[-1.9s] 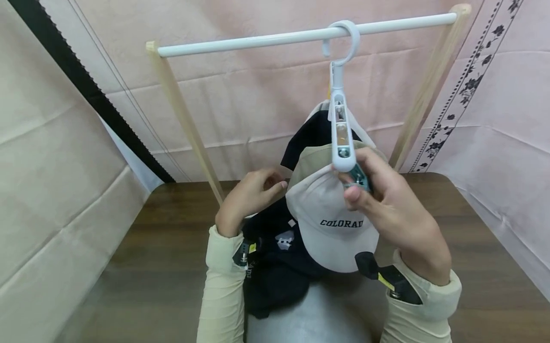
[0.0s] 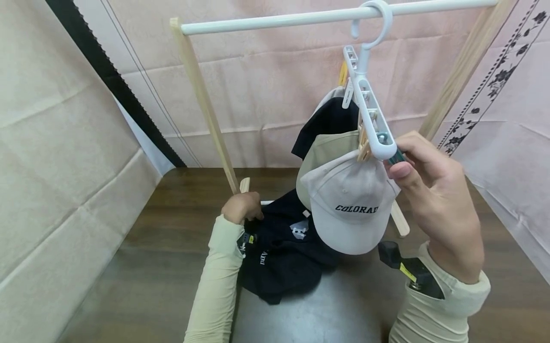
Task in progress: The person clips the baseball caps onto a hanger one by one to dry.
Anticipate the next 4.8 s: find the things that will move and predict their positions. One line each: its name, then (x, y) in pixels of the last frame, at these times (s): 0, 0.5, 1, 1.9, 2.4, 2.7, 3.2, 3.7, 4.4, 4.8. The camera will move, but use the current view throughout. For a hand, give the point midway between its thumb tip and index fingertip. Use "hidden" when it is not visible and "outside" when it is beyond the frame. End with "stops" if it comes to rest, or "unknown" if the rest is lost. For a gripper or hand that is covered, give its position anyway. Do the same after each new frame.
navy cap with R logo: (295, 230) (291, 219) (297, 207) (288, 223) (295, 231) (297, 235) (302, 262) (311, 248) (316, 245) (318, 250)
left hand: (259, 218) (264, 187) (267, 184) (278, 181) (293, 194) (286, 198) (293, 215) (311, 207) (317, 205) (318, 204)
right hand: (381, 159) (380, 160) (376, 165) (353, 178) (347, 175) (342, 173) (336, 174) (330, 175) stops

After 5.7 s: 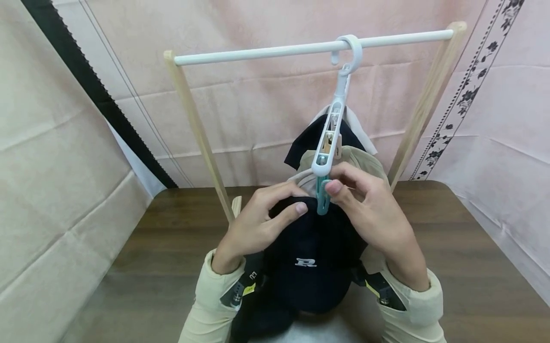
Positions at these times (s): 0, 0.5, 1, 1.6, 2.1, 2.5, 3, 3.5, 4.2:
pale blue clip hanger: (338, 108) (334, 109) (331, 108) (319, 108) (322, 109) (311, 110) stops
navy cap with R logo: (311, 253) (304, 260) (284, 253) (267, 236) (255, 211) (247, 211) (240, 154) (246, 146) (247, 166)
left hand: (306, 205) (280, 197) (247, 187) (235, 175) (231, 159) (224, 152) (248, 163) (272, 168) (301, 189)
right hand: (322, 179) (353, 149) (349, 148) (361, 158) (358, 175) (341, 181) (333, 190) (322, 204) (316, 197)

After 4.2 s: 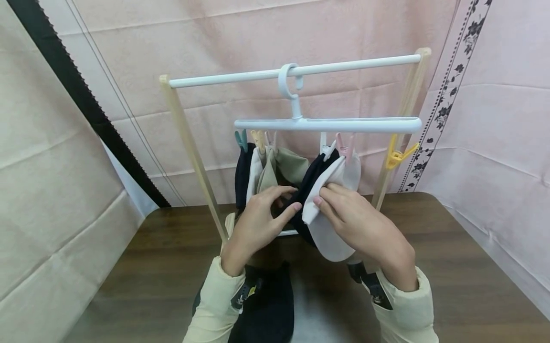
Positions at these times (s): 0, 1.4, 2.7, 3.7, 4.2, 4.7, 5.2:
pale blue clip hanger: (300, 125) (282, 128) (281, 128) (298, 123) (299, 124) (295, 127) (294, 127)
navy cap with R logo: (243, 176) (235, 168) (238, 168) (251, 168) (254, 157) (254, 151) (257, 147)
black Colorado cap: (265, 305) (265, 305) (265, 305) (265, 305) (265, 305) (265, 305) (271, 315)
left hand: (296, 198) (259, 196) (269, 202) (285, 211) (260, 221) (257, 263) (277, 285)
right hand: (311, 203) (328, 205) (324, 172) (353, 157) (328, 181) (309, 191) (302, 193)

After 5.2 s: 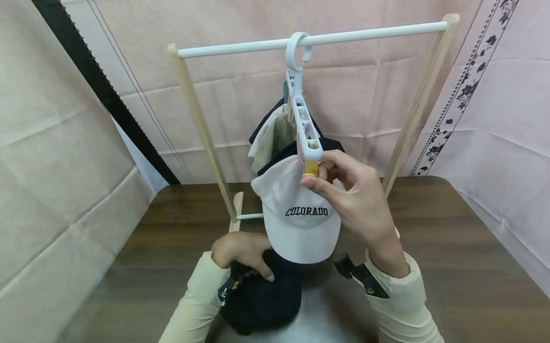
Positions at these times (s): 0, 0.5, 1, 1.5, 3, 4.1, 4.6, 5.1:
black Colorado cap: (264, 296) (275, 307) (282, 321) (289, 327) (275, 265) (281, 252) (290, 246) (319, 239)
left hand: (280, 264) (297, 286) (306, 306) (310, 295) (272, 205) (284, 208) (294, 192) (304, 189)
right hand: (306, 176) (308, 175) (310, 175) (311, 175) (315, 176) (315, 174) (316, 171) (320, 165)

